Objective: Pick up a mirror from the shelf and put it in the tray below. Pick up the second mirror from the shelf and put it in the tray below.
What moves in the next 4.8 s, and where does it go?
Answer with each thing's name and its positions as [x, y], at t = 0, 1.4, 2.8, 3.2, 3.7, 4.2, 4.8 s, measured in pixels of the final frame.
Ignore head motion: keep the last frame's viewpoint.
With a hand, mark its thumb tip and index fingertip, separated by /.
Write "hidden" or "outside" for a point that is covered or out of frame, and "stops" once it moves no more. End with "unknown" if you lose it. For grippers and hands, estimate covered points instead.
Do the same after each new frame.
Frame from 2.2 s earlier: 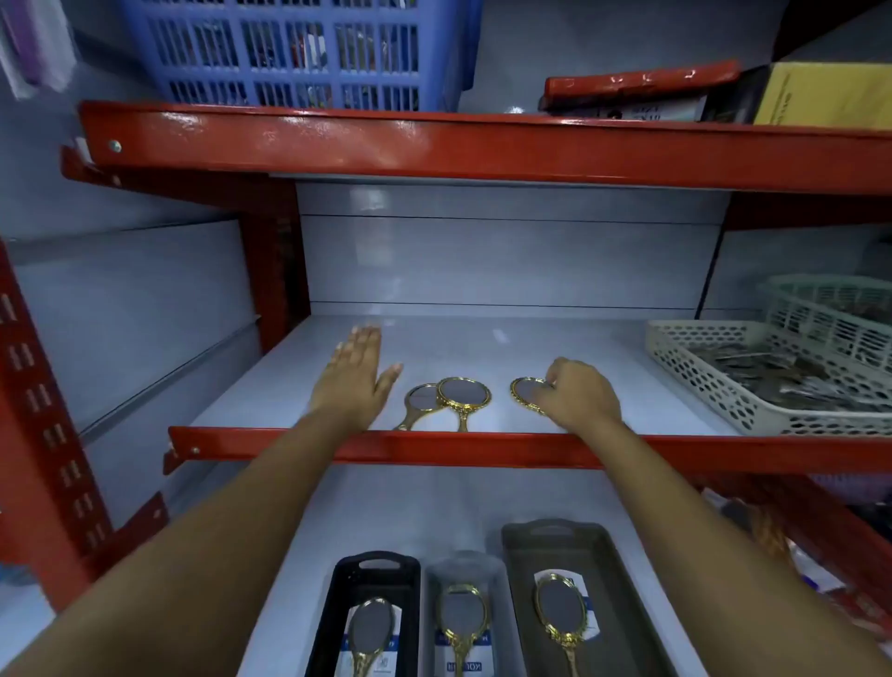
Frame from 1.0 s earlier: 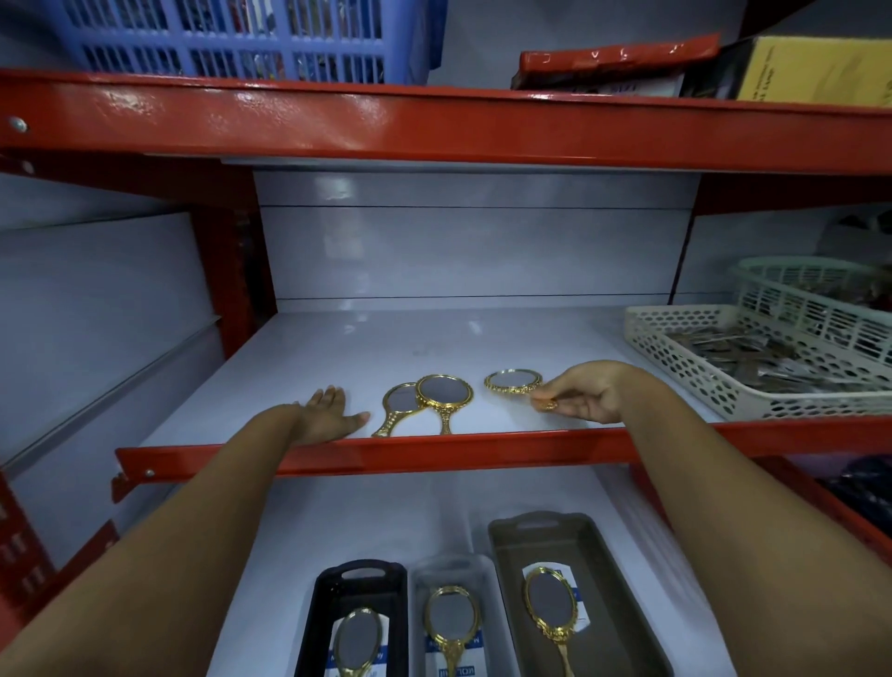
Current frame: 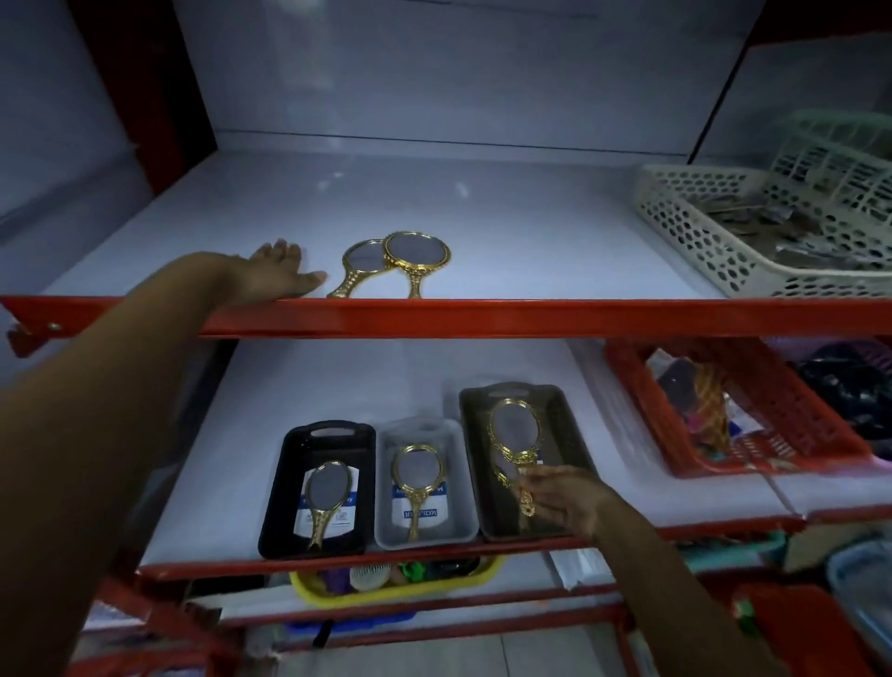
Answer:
ornate oval gold hand mirror: [517, 444] [510, 463] stops
round gold hand mirror: [417, 257] [417, 257] [439, 229] [427, 366] [409, 467] stops
right hand: [520, 494]/[514, 480] [433, 332]/[461, 243] [447, 264]/[444, 264] [427, 439]/[421, 434] [417, 504]/[416, 504] [419, 500]/[417, 508] [427, 293]/[404, 310]

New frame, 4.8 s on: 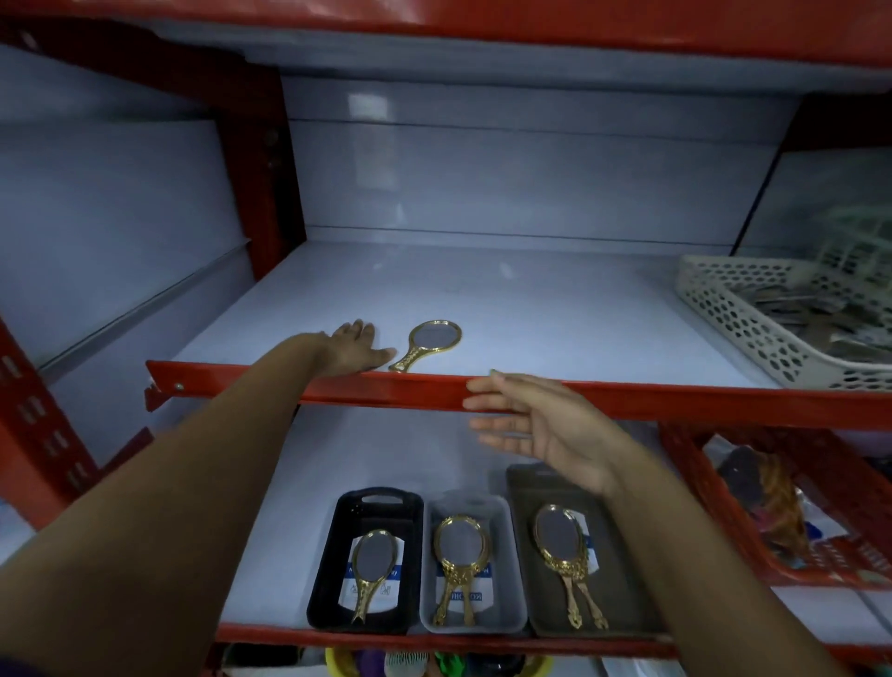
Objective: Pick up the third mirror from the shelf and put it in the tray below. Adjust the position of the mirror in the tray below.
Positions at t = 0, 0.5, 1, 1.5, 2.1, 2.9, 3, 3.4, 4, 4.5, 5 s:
small oval gold hand mirror: [429, 341] [420, 343] [416, 335] [444, 335] [451, 316] [391, 498] [382, 525] [370, 558] stops
left hand: [391, 353]/[369, 325] [388, 350]/[368, 325] [385, 349]/[369, 324] [385, 348]/[369, 324] [387, 349]/[371, 324] [384, 352]/[366, 325] [383, 351]/[366, 325] [383, 351]/[367, 326] [384, 350]/[368, 326] [390, 507]/[379, 447] [363, 608]/[368, 602]
right hand: [490, 376]/[467, 390] [410, 337]/[434, 359] [431, 358]/[436, 364] [458, 366]/[466, 368] [464, 338]/[459, 339] [391, 564]/[393, 556] [382, 579]/[385, 572] [357, 603]/[362, 591] [361, 602]/[365, 602] [352, 650]/[368, 606] [370, 619]/[368, 594]

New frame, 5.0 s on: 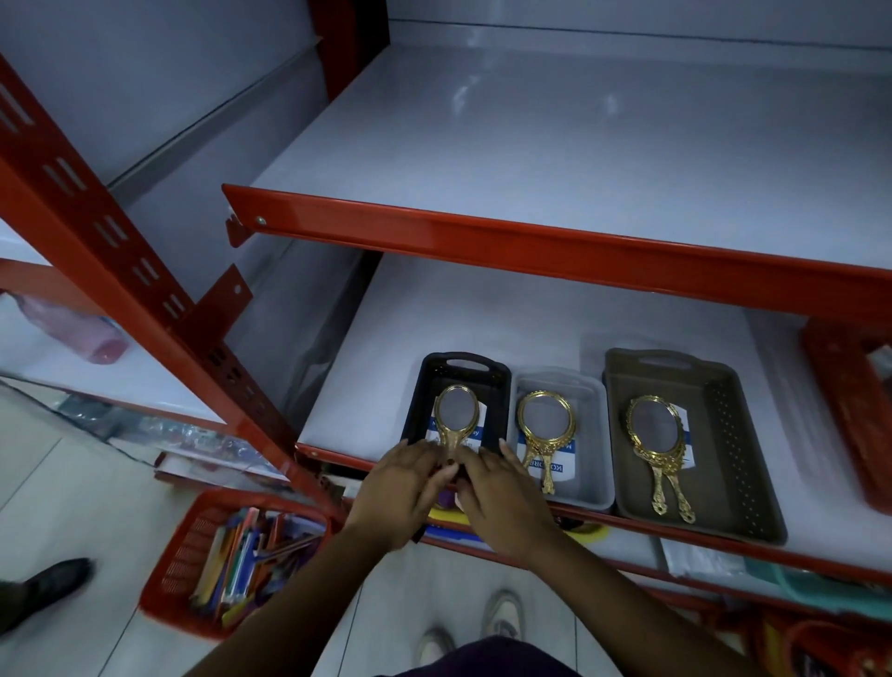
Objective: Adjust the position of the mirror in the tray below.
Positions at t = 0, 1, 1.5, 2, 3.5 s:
round gold hand mirror: [545, 429] [545, 429] [545, 429] [556, 428] [578, 429]
left hand: [455, 465]/[455, 456] [434, 367]/[458, 438] [449, 351]/[465, 398] [548, 377]/[558, 425] [677, 406]/[696, 456]
right hand: [459, 474]/[454, 449] [468, 379]/[465, 444] [532, 372]/[510, 418] [583, 394]/[548, 454] [714, 420]/[664, 468]

